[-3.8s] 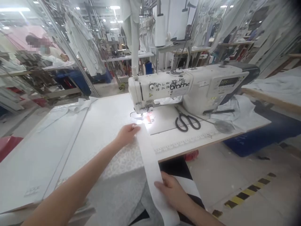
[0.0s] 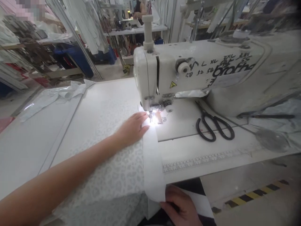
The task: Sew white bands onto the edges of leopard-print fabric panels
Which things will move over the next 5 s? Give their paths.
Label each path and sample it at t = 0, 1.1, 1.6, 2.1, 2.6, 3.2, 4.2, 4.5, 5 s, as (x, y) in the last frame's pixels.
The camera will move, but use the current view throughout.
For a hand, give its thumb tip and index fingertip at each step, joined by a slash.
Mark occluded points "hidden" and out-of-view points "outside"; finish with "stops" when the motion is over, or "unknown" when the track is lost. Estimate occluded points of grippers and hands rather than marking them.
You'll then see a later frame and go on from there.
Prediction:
leopard-print fabric panel: (108, 169) (116, 161) (111, 161) (106, 170) (107, 160) (99, 151) (115, 164) (114, 163) (114, 160)
white fabric band: (153, 166) (155, 166) (154, 166) (152, 169) (152, 151) (151, 149) (160, 174) (160, 173) (159, 170)
left hand: (149, 128)/(150, 118) (148, 145)/(148, 131) (150, 153)/(155, 145) (149, 151)/(152, 138) (145, 122)/(145, 115) (149, 202)/(166, 193) outside outside outside
right hand: (163, 203)/(159, 207) (164, 207)/(166, 217) (176, 214)/(160, 209) (165, 192)/(159, 200) (160, 143)/(153, 149) (181, 199)/(173, 188) outside outside outside

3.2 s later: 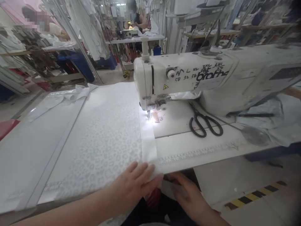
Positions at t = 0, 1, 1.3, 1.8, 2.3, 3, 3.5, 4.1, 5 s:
leopard-print fabric panel: (103, 144) (117, 155) (117, 154) (116, 152) (112, 156) (109, 140) (111, 127) (110, 110) (107, 107)
white fabric band: (149, 144) (157, 165) (156, 164) (156, 162) (154, 160) (149, 142) (146, 123) (138, 102) (136, 98)
left hand: (147, 189)/(162, 181) outside outside outside outside (144, 144)/(148, 132) (143, 143)/(150, 136) (143, 127)/(149, 124) (142, 126)/(148, 122)
right hand: (176, 188)/(168, 178) outside outside outside outside (163, 174)/(156, 180) (155, 142)/(154, 149) (152, 127)/(149, 127) (153, 127)/(149, 124)

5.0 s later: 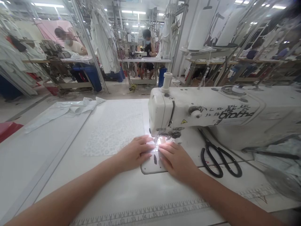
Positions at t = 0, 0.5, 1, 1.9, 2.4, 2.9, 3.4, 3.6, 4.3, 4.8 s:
leopard-print fabric panel: (115, 129) (117, 129) (117, 132) (114, 167) (111, 200) (110, 196) (111, 196) (112, 196) (113, 192) (111, 188)
white fabric band: (147, 121) (146, 121) (147, 125) (130, 139) (117, 151) (115, 150) (116, 147) (116, 146) (110, 145) (108, 143)
right hand: (163, 157)/(158, 152) (162, 158)/(157, 149) (162, 159)/(158, 149) (173, 151)/(169, 145) (162, 178)/(157, 159) (166, 165)/(159, 157) (164, 167)/(159, 154) (163, 165)/(159, 150) (215, 161)/(218, 156) (222, 164)/(228, 163)

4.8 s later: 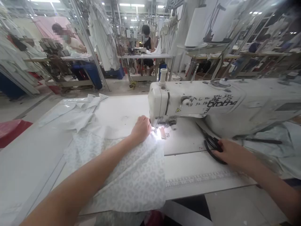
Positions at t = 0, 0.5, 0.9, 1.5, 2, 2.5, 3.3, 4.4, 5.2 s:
leopard-print fabric panel: (118, 169) (91, 195) (69, 221) outside (72, 221) (71, 225) (95, 206) (82, 225) outside
white fabric band: (113, 133) (106, 155) (103, 181) (105, 187) (105, 182) (106, 182) (100, 158) (112, 186) (111, 212)
black scissors: (211, 142) outside outside outside outside outside (195, 168) (211, 140) (211, 140)
left hand: (150, 126)/(150, 126) (154, 185)/(149, 188) outside outside (147, 209)/(144, 209) (149, 211)/(147, 209) (146, 163)/(145, 156) (158, 220)/(161, 213) outside
right hand: (213, 149)/(219, 148) outside/(195, 219) outside outside outside outside (201, 193)/(206, 181) (168, 217)/(170, 219) outside

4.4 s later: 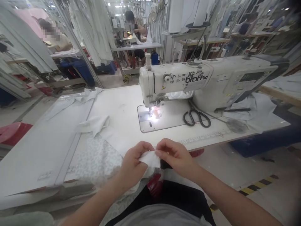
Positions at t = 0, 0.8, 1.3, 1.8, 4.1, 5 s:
leopard-print fabric panel: (101, 160) (104, 175) (107, 185) hidden hidden hidden
white fabric band: (118, 141) (119, 156) (119, 166) hidden hidden hidden
leopard-print fabric panel: hidden hidden hidden hidden (132, 155) (124, 149)
white fabric band: (188, 186) (188, 186) (183, 185) (181, 184) (188, 174) (161, 178)
left hand: (151, 160)/(153, 155) (156, 177)/(154, 175) (152, 189)/(157, 185) unknown
right hand: (156, 152)/(158, 155) (162, 164)/(168, 179) (165, 190)/(157, 190) (172, 195)/(165, 194) (157, 182)/(153, 184) (165, 196)/(170, 196)

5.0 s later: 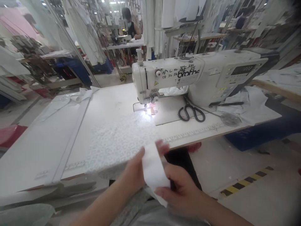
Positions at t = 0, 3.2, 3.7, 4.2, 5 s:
leopard-print fabric panel: (118, 144) (117, 135) (116, 137) (119, 138) (116, 144)
white fabric band: (154, 171) (148, 138) (150, 140) (148, 139) (150, 142)
left hand: (145, 145)/(160, 144) (145, 121)/(148, 114) (146, 128)/(149, 121) (144, 120)/(146, 112) (118, 125)/(115, 118)

